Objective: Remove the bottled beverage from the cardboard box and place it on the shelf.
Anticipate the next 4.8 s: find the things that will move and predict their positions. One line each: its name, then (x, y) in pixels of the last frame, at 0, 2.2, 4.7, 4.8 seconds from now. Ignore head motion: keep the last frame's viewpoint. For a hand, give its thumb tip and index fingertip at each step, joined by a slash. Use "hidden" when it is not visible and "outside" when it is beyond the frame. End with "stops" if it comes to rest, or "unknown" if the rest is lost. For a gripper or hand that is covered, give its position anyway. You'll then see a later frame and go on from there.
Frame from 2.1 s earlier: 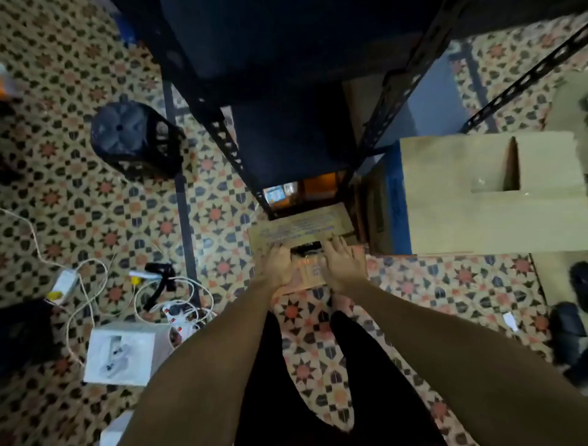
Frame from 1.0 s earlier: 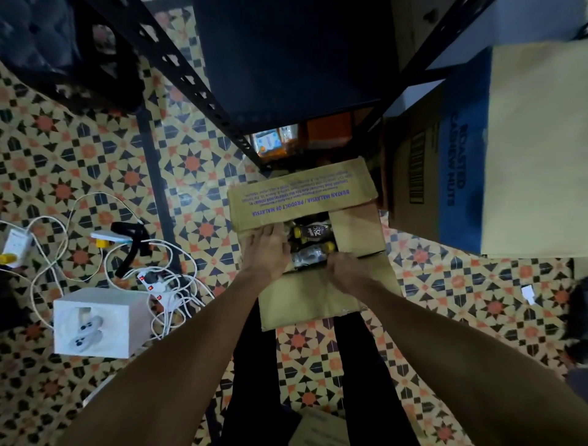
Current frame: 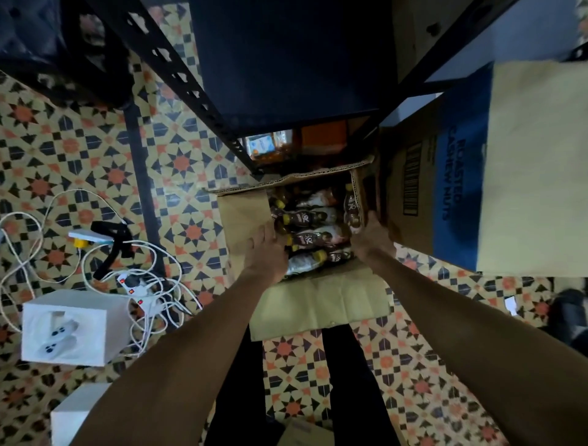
cardboard box of bottled drinks: (314, 235) outside hidden hidden
left hand: (283, 252)/(283, 231) outside unknown
right hand: (348, 233)/(368, 215) (158, 284)/(152, 316) unknown

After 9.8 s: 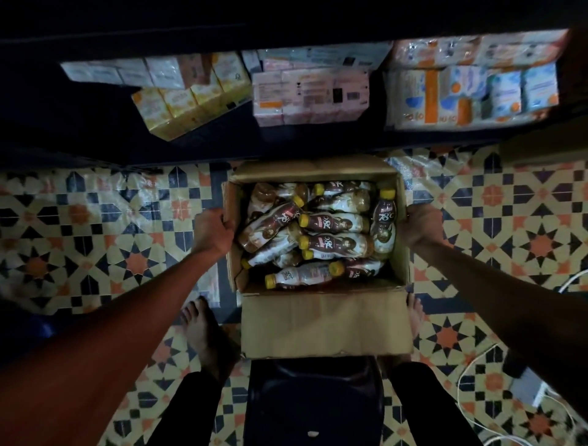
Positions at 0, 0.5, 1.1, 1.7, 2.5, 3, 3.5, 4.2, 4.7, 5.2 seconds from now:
cardboard box of bottled drinks: (318, 239) (317, 221) (317, 228) (317, 228) (317, 228) (317, 228) (317, 228) hidden hidden hidden
yellow-capped brown drink bottle: (270, 224) (270, 224) (271, 210) (281, 276) hidden hidden hidden hidden hidden hidden
yellow-capped brown drink bottle: (335, 244) (335, 244) (328, 225) (317, 281) hidden hidden hidden hidden hidden hidden
right hand: (405, 223)/(404, 221) (389, 211)/(402, 188) (322, 241)/(328, 211) (302, 273)/(310, 262) unknown

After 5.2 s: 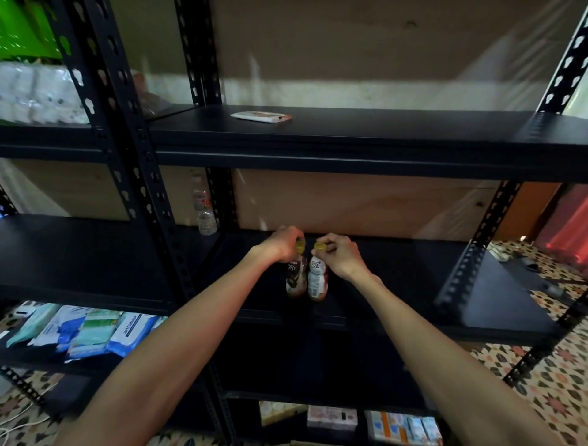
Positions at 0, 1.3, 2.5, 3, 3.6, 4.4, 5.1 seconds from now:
yellow-capped brown drink bottle: (296, 271) (296, 272) (255, 235) (246, 220) stops
yellow-capped brown drink bottle: (318, 274) (319, 274) (274, 233) (265, 218) (262, 223) stops
left hand: (299, 260)/(302, 247) (302, 261)/(298, 246) (256, 239)/(248, 233) (248, 222)/(241, 222) (248, 234)/(227, 229) (287, 301)/(277, 285) (322, 432)/(322, 411)
right hand: (313, 252)/(317, 244) (321, 252)/(312, 244) (265, 244)/(272, 234) (256, 230)/(263, 219) (259, 237)/(278, 221) (293, 298)/(302, 272) (331, 442)/(339, 413)

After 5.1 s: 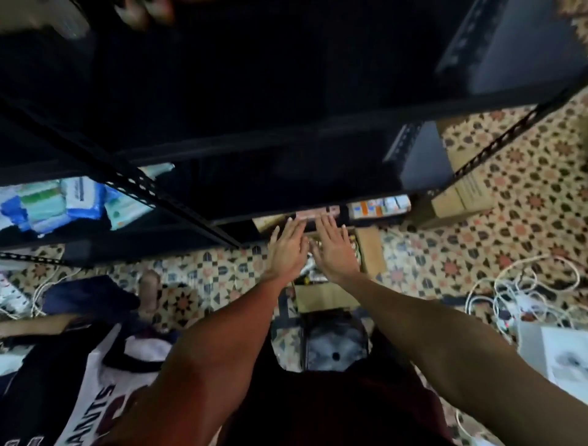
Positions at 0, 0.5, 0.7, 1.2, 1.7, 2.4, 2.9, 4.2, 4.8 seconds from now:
yellow-capped brown drink bottle: hidden (309, 264) (309, 264) (309, 264) (310, 262) (311, 257) (312, 269) (282, 176) (252, 64)
yellow-capped brown drink bottle: hidden (320, 274) (320, 274) (320, 274) (317, 272) (321, 259) (325, 267) (315, 174) (289, 52)
left hand: (303, 237)/(301, 220) (311, 280)/(312, 276) (311, 279)/(311, 275) (302, 275)/(300, 270) (302, 277)/(302, 264) (314, 258)/(311, 252) (317, 259)/(318, 260) (288, 143)/(295, 144) (259, 36)/(257, 27)
right hand: (312, 242)/(318, 217) (334, 275)/(335, 265) (332, 277)/(332, 273) (327, 274)/(322, 270) (320, 283)/(316, 270) (314, 262)/(321, 258) (317, 269)/(325, 266) (295, 169)/(309, 151) (268, 64)/(290, 38)

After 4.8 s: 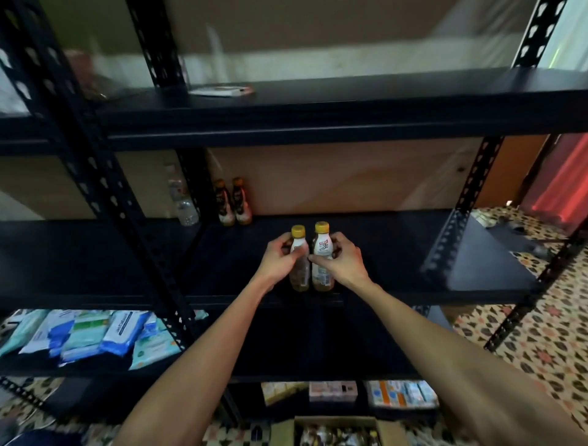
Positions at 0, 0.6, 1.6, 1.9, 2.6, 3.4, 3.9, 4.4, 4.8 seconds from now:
yellow-capped brown drink bottle: (300, 258) (295, 251) (295, 252) (296, 252) (295, 253) (295, 245) (284, 218) (284, 201) (285, 199)
yellow-capped brown drink bottle: (322, 257) (318, 250) (318, 252) (319, 253) (317, 253) (315, 245) (303, 216) (300, 200) (301, 198)
left hand: (305, 246)/(305, 242) (296, 235)/(302, 213) (299, 238)/(297, 226) (300, 238)/(297, 227) (300, 240)/(298, 226) (300, 254)/(291, 249) (289, 225)/(281, 222) (289, 207)/(280, 205) (288, 206)/(278, 203)
right hand: (308, 259)/(323, 248) (307, 237)/(317, 217) (309, 238)/(311, 225) (311, 230)/(310, 218) (310, 230)/(306, 223) (310, 261)/(315, 246) (301, 230)/(305, 215) (297, 215)/(301, 210) (299, 214)/(303, 203)

